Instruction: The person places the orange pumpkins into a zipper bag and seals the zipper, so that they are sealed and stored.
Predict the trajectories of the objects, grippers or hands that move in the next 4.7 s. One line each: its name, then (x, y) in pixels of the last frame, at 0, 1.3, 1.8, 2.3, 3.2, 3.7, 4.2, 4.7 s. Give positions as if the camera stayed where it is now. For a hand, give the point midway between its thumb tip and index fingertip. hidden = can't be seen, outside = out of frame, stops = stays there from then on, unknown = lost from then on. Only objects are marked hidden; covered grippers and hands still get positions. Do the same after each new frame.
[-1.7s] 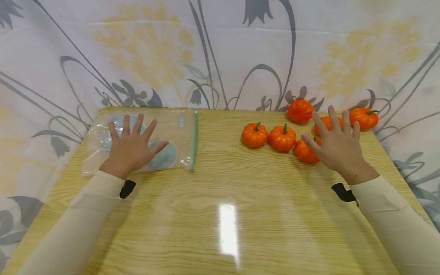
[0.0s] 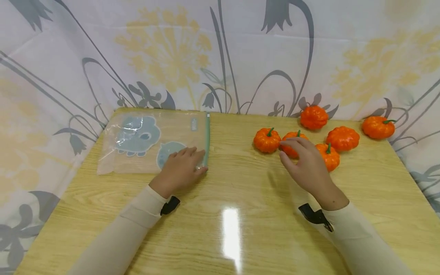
clear zipper bag with blue print: (157, 142) (169, 151) (170, 152) (171, 152) (170, 152) (170, 153) (173, 153) (178, 151)
small orange pumpkin: (267, 141) (267, 141) (267, 141) (267, 141) (267, 141) (265, 144) (264, 146) (263, 149)
left hand: (208, 159) (221, 173) (223, 171) (221, 174) (220, 172) (221, 170) (223, 170) (225, 164)
right hand: (281, 149) (271, 141) (264, 142) (263, 146) (263, 147) (263, 147) stops

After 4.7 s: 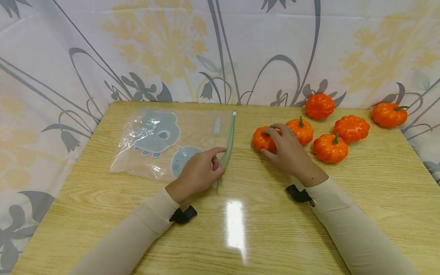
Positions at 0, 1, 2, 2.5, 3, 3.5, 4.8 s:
clear zipper bag with blue print: (176, 145) (179, 145) (180, 144) (183, 146) (186, 150) (185, 153) (186, 155)
small orange pumpkin: (265, 141) (246, 144) (245, 147) (244, 151) (241, 155) (240, 154) (238, 153)
left hand: (226, 158) (228, 157) (230, 153) (234, 155) (238, 159) (240, 160) (243, 161)
right hand: (264, 142) (247, 148) (245, 150) (245, 151) stops

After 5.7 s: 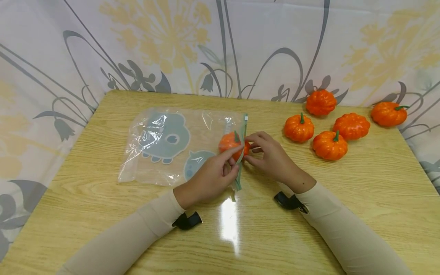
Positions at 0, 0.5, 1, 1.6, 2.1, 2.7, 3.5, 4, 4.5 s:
small orange pumpkin: (299, 128) (299, 128) (299, 128) (299, 128) (299, 128) (298, 127) (296, 126) (288, 128) (281, 128)
right hand: (245, 149) (248, 147) (246, 146) (254, 140) (278, 122) (292, 115) (294, 118) (289, 123) (280, 125)

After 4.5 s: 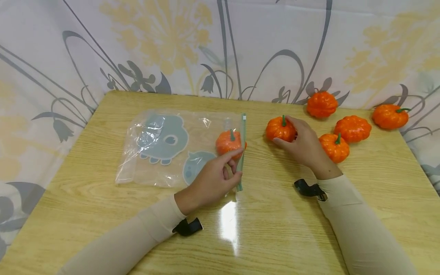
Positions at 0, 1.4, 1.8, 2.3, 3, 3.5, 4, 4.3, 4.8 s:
small orange pumpkin: (230, 144) (230, 144) (230, 144) (230, 144) (222, 146) (220, 146) (217, 148) (216, 149) (213, 150)
small orange pumpkin: (281, 131) (261, 140) (259, 142) (256, 144) (252, 147) (250, 147) (248, 145) (247, 145) (244, 145)
right hand: (281, 127) (261, 139) (258, 140) (255, 143) (251, 147) stops

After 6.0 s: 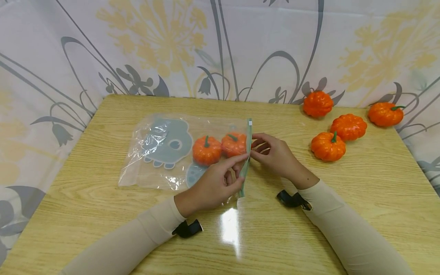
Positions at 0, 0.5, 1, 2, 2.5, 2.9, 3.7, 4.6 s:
right hand: (250, 145) (250, 145) (253, 142) (265, 133) (272, 129) (287, 127) (307, 129) (323, 126)

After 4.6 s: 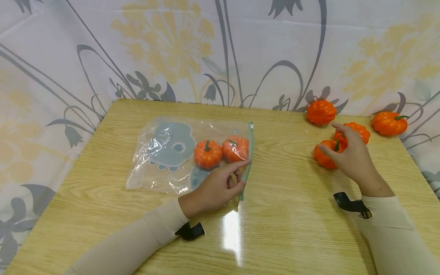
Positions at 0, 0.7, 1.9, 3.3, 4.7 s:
small orange pumpkin: (330, 154) (329, 154) (327, 150) (298, 148) (272, 165)
right hand: (326, 134) (325, 144) (323, 145) (295, 146) (271, 163)

